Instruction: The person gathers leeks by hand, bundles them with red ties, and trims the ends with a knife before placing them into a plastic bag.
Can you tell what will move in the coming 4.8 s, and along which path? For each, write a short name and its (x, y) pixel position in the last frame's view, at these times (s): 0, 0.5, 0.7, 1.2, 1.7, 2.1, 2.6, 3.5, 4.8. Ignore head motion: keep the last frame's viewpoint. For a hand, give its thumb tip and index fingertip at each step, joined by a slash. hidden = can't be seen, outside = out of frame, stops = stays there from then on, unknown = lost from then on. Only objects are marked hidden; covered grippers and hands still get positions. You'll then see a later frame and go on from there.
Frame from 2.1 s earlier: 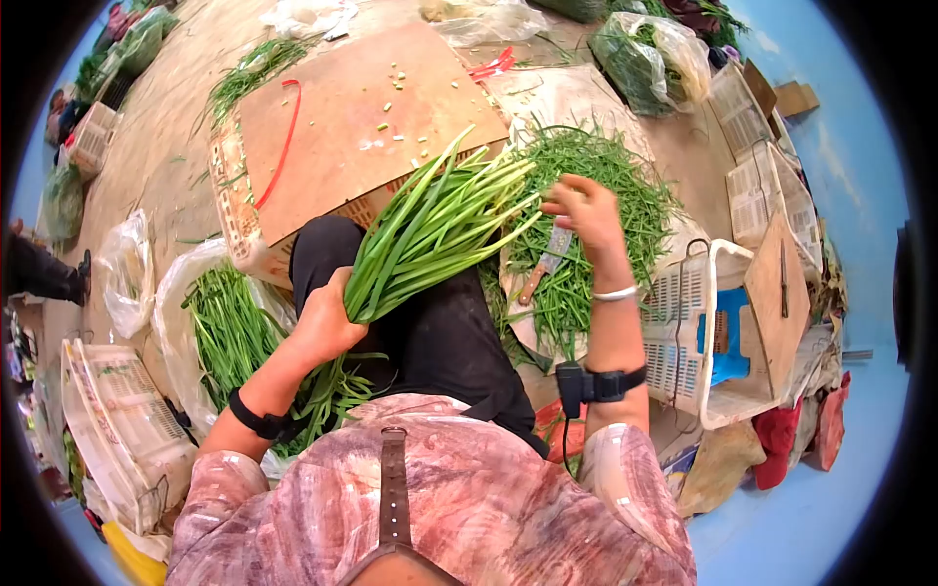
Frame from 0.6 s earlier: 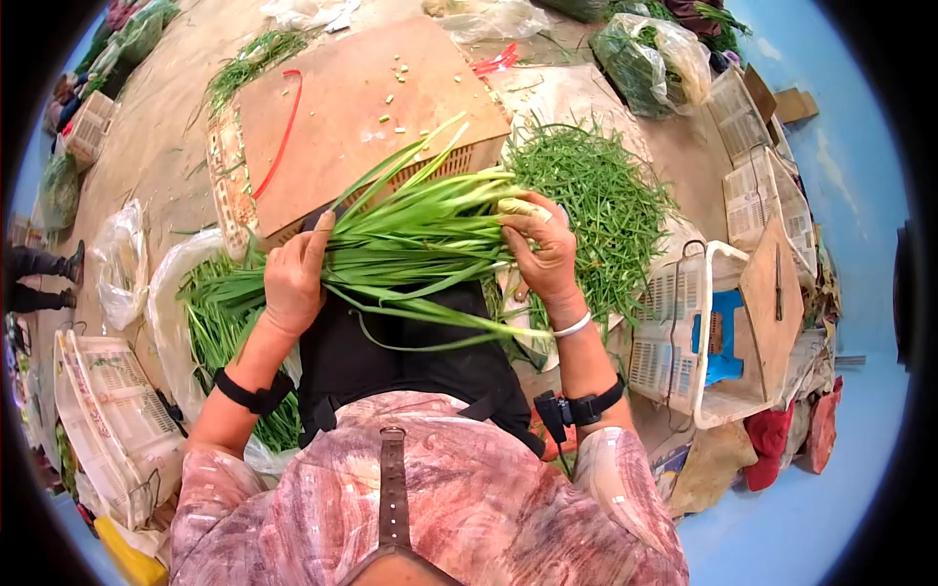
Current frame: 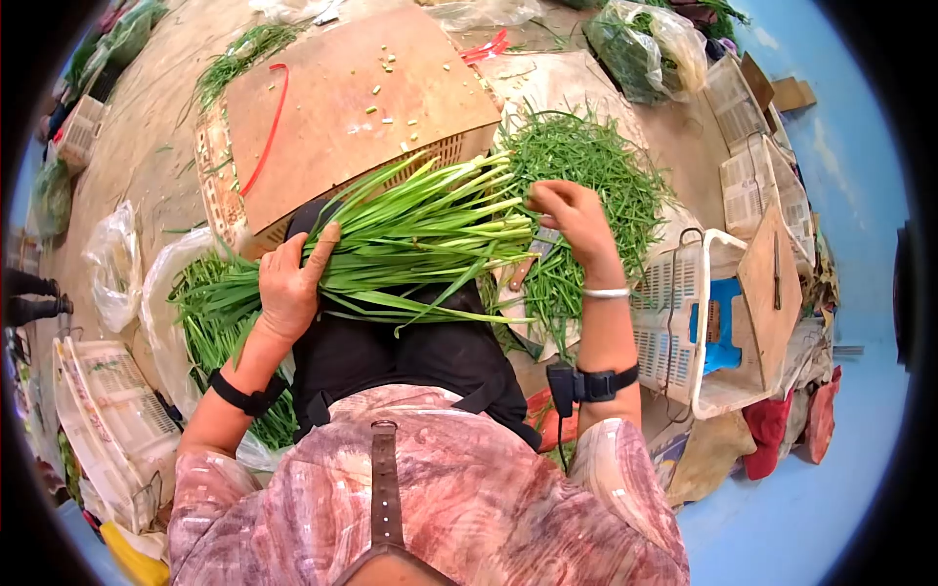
bunch of green leeks: (390, 245) (383, 245) (387, 242) (392, 235) (387, 233) (375, 232) (384, 235) (381, 241) (391, 227)
left hand: (308, 260)/(334, 221) (304, 256)/(328, 217) (306, 255)/(330, 214) (308, 244)/(329, 198) (306, 246)/(329, 201) (303, 248)/(319, 198) (307, 249)/(333, 205) (311, 244)/(328, 203) (311, 239)/(320, 189)
right hand: (534, 187)/(533, 186) (625, 184)/(626, 186) (527, 218)/(527, 223) (536, 238)/(548, 210) (610, 219)/(614, 204) (503, 228)/(494, 217) (618, 217)/(623, 212) (465, 230)/(460, 217) (509, 204)/(511, 190)

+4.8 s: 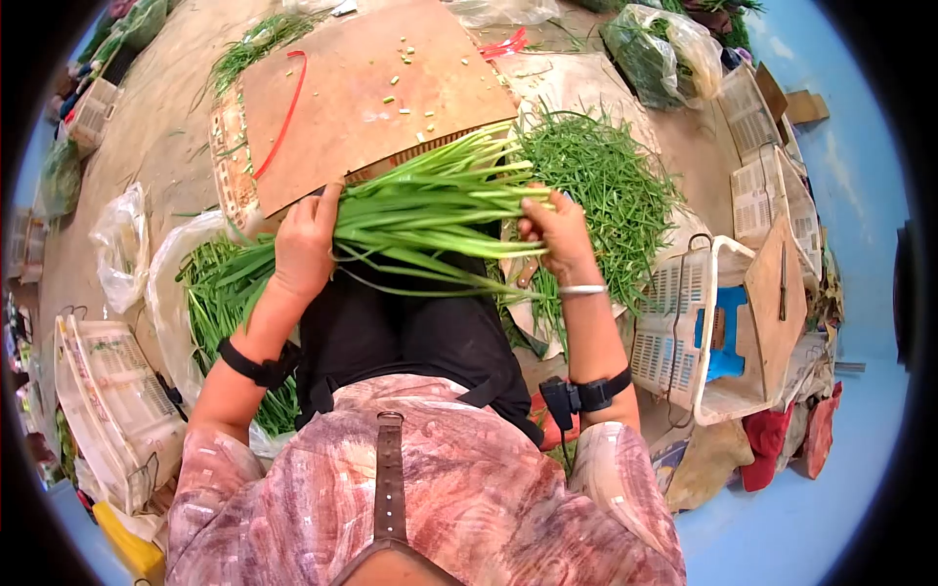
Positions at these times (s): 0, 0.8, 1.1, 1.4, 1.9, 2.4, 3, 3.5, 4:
bunch of green leeks: (405, 215) (310, 270) (299, 280) (305, 278) (307, 276) (306, 285) (313, 278) (311, 278) (297, 286)
left hand: (323, 223)/(335, 174) (292, 344)/(321, 307) (279, 344)/(317, 318) (285, 347)/(323, 320) (290, 350)/(323, 320) (290, 350)/(326, 323) (285, 346)/(325, 321) (288, 344)/(319, 327) (278, 344)/(308, 331)
right hand: (522, 198)/(525, 185) (357, 18)/(362, 16) (433, 114)/(438, 113) (387, 160)/(390, 156) (338, 138)/(332, 117) (359, 132)/(358, 129) (547, 128)/(560, 108) (439, 164)/(441, 152) (587, 141)/(602, 133)

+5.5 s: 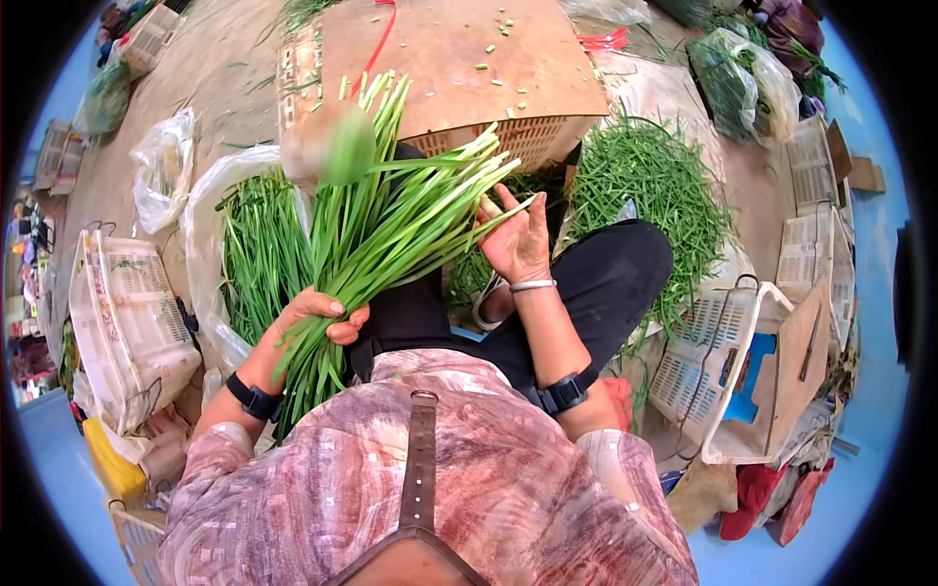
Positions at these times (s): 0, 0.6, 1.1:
bunch of green leeks: (378, 237) (376, 248) (407, 267)
left hand: (336, 306)/(372, 280) (355, 320)/(372, 302) (357, 325)/(355, 288)
right hand: (546, 189)/(493, 179) (510, 201)/(494, 185) (559, 210)/(507, 182)

